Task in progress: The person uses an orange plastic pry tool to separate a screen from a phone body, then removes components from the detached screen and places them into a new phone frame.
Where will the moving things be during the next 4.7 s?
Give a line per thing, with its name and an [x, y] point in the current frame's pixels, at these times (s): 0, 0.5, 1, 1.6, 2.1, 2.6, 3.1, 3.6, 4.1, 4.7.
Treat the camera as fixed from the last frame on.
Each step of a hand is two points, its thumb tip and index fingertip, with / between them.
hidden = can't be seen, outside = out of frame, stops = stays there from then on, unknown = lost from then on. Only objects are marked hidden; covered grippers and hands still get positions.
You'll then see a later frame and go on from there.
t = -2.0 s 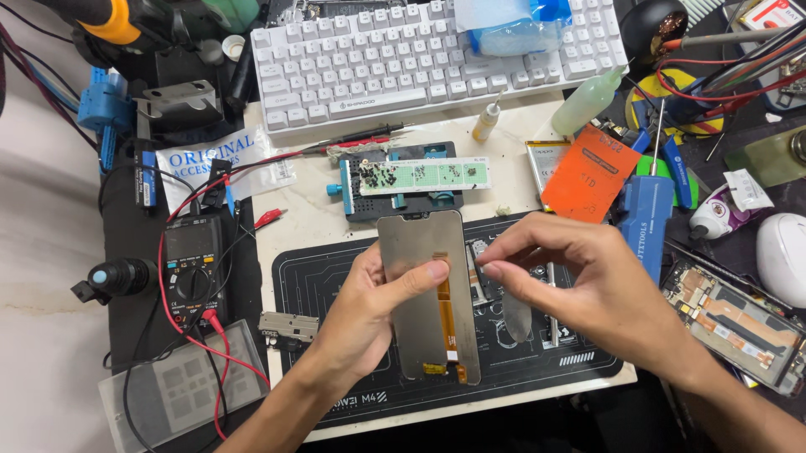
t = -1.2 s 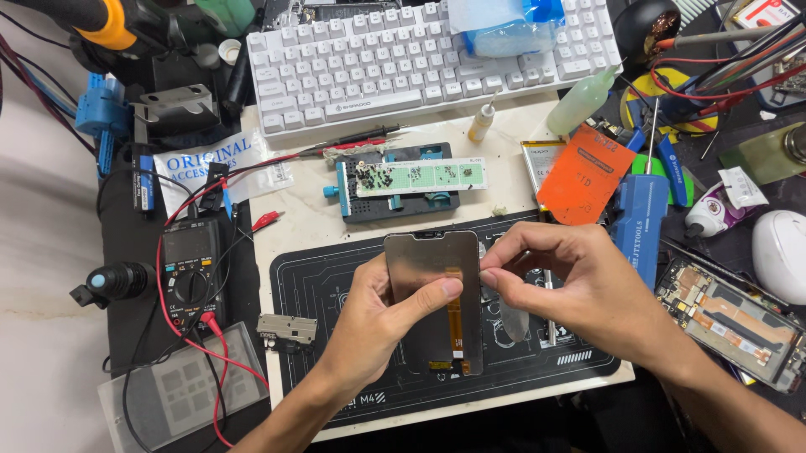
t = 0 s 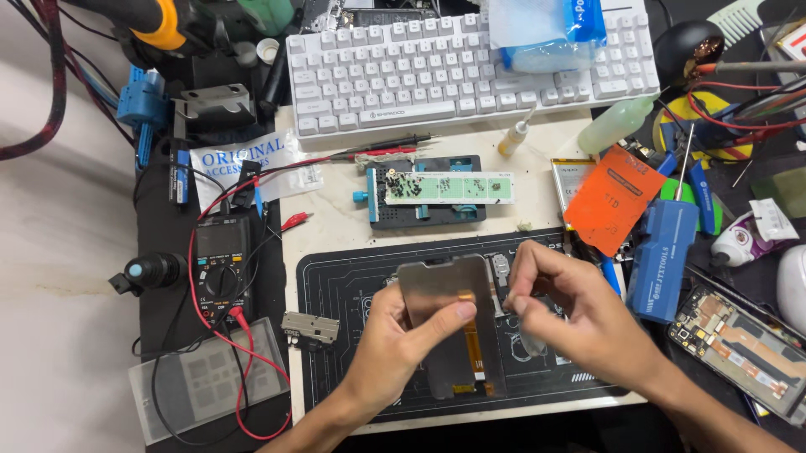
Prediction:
phone screen panel with orange flex cable: [452, 326] [441, 314] [454, 320] [459, 328] [468, 333] [476, 341] [441, 281] [435, 276] [418, 248] [421, 249]
left hand: [464, 314]/[470, 304] [434, 283]/[446, 269] [448, 297]/[455, 269] [456, 310]/[464, 284] [466, 315]/[472, 291] [471, 325]/[482, 290] [434, 275]/[437, 239] [419, 269]/[427, 228] [404, 248]/[401, 197] [421, 251]/[403, 188]
right hand: [515, 309]/[524, 308] [504, 288]/[504, 287] [496, 302]/[480, 268] [490, 322]/[483, 290] [493, 327]/[493, 308] [506, 323]/[499, 315] [525, 280]/[500, 281] [509, 328]/[496, 328] [511, 323]/[500, 322] [505, 322]/[514, 313]

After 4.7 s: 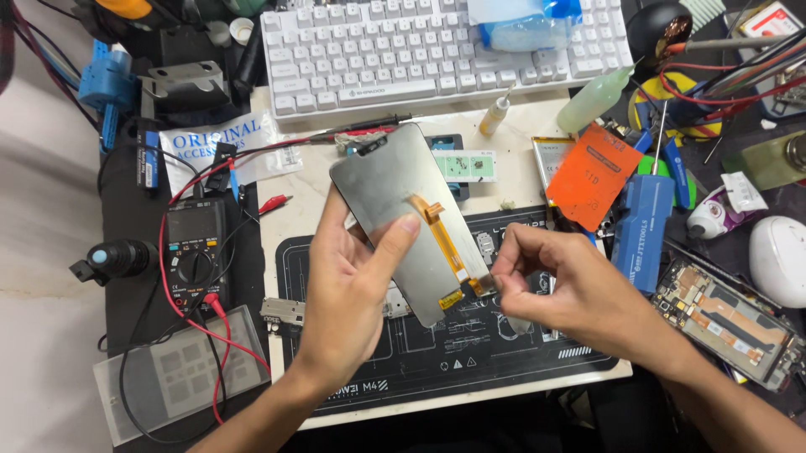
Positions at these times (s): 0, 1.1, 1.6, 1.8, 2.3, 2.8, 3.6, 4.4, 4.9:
phone screen panel with orange flex cable: [412, 223] [424, 233] [443, 305] [451, 313] [452, 303] [461, 302] [455, 304] [456, 288] [465, 297]
left hand: [412, 224]/[392, 163] [399, 193]/[406, 178] [439, 238]/[459, 230] [449, 250]/[468, 240] [455, 263]/[461, 246] [470, 281]/[464, 271] [459, 272]/[464, 251] [467, 289]/[449, 281] [475, 304]/[468, 289]
right hand: [496, 297]/[504, 288] [502, 295]/[488, 280] [518, 269]/[503, 255] [515, 272]/[500, 260] [511, 274]/[503, 273] [502, 286]/[525, 277] [533, 266]/[521, 254] [510, 285]/[527, 277] [510, 276]/[537, 266]

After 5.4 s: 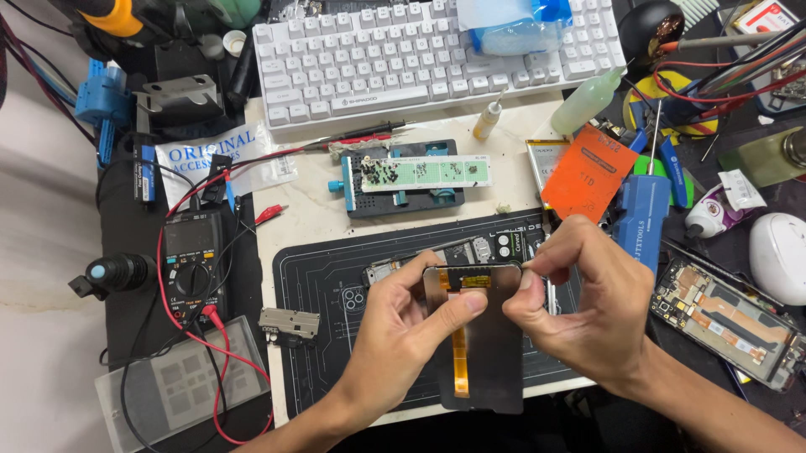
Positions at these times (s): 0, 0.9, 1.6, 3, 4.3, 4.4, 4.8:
phone screen panel with orange flex cable: [479, 336] [452, 318] [453, 316] [442, 329] [444, 320] [447, 320] [454, 311]
left hand: [479, 301]/[481, 284] [454, 273]/[456, 261] [463, 285]/[452, 285] [450, 281]/[457, 264] [455, 282]/[441, 289] [456, 284]/[445, 289] [466, 288]/[457, 286]
right hand: [518, 272]/[545, 271] [513, 265]/[501, 242] [506, 277]/[512, 269] [520, 285]/[533, 273] [504, 274]/[503, 271] [497, 275]/[504, 274] [501, 277]/[517, 266]

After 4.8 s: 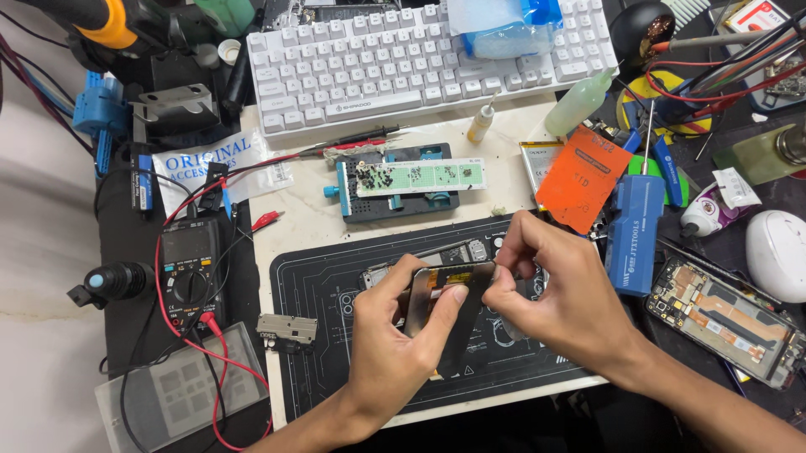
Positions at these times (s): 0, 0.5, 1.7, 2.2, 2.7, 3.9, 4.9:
phone screen panel with orange flex cable: [450, 315] [447, 316] [442, 335] [440, 332] [431, 339] [436, 363] [474, 316]
left hand: [461, 292]/[452, 290] [456, 293]/[454, 288] [447, 298]/[433, 300] [446, 294]/[427, 300] [441, 301]/[461, 289] [476, 343]/[461, 334] [395, 234]/[419, 217]
right hand: [496, 280]/[512, 269] [495, 279]/[523, 268] [525, 284]/[500, 263] [521, 287]/[505, 268] [484, 296]/[495, 257] [487, 326]/[482, 278] [512, 274]/[505, 257]

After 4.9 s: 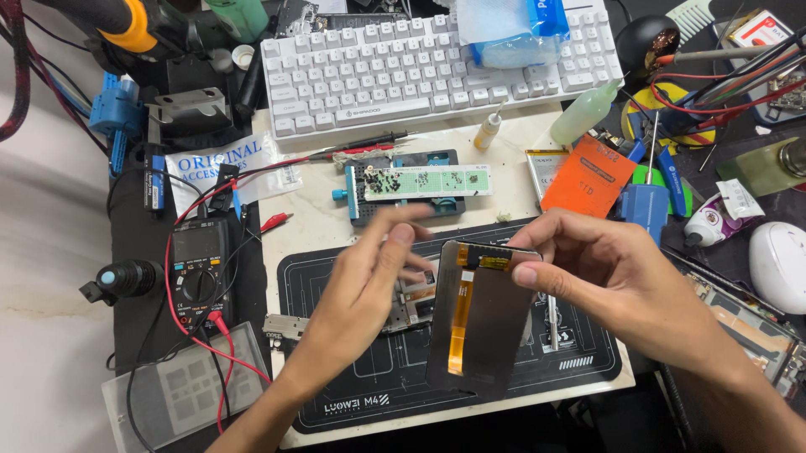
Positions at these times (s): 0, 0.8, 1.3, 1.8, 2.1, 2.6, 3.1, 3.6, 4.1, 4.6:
phone screen panel with orange flex cable: [481, 317] [469, 339] [475, 328] [483, 325] [469, 330] [466, 333] [469, 321] [471, 301] [439, 253] [545, 215]
left hand: [405, 234]/[429, 219] [454, 295]/[472, 284] [461, 299]/[470, 290] [480, 312]/[471, 304] [453, 285]/[456, 288] [446, 282]/[465, 266] [454, 285]/[465, 278] [469, 280]/[464, 286] [406, 240]/[406, 218] [432, 286]/[444, 232]
right hand: [520, 277]/[513, 260] [530, 285]/[521, 280] [531, 287]/[529, 286] [525, 289]/[548, 280] [559, 285]/[574, 281] [529, 294]/[512, 280] [520, 295]/[518, 293] [504, 285]/[523, 275] [448, 334]/[480, 225] [538, 272]/[567, 173]

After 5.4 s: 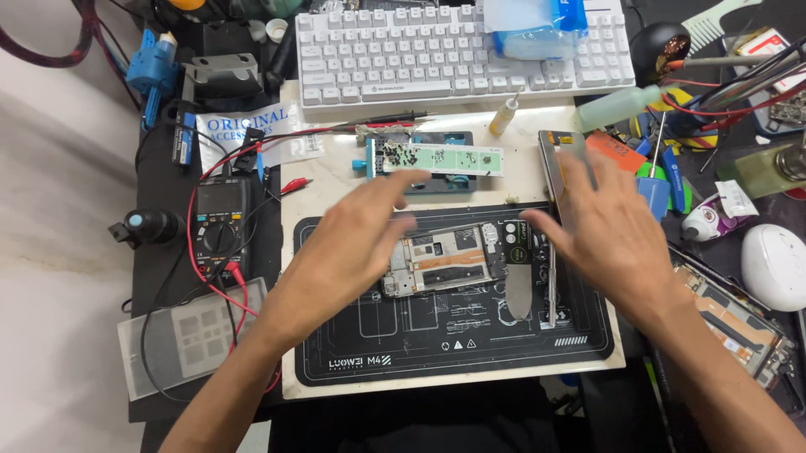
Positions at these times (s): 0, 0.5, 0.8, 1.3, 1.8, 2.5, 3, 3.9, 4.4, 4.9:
bare silver and black phone frame: [441, 260] [441, 259] [436, 251] [457, 224] [431, 240] [454, 255] [457, 262] [447, 270] [374, 243] [349, 234]
left hand: [414, 218]/[424, 171] [404, 276]/[416, 207] [411, 237]/[418, 191] [376, 189]/[411, 182] [421, 229]/[415, 182] [455, 243]/[457, 217] [458, 241]/[465, 225] [441, 233]/[452, 216] [348, 209]/[359, 213] [312, 246]/[273, 196]
right hand: [525, 216]/[562, 150] [473, 296]/[458, 217] [474, 301]/[475, 223] [519, 209]/[455, 232] [474, 241]/[464, 229] [487, 239]/[494, 228] [492, 254]/[503, 244] [508, 227]/[525, 217] [524, 184]/[550, 180] [673, 222]/[677, 202]

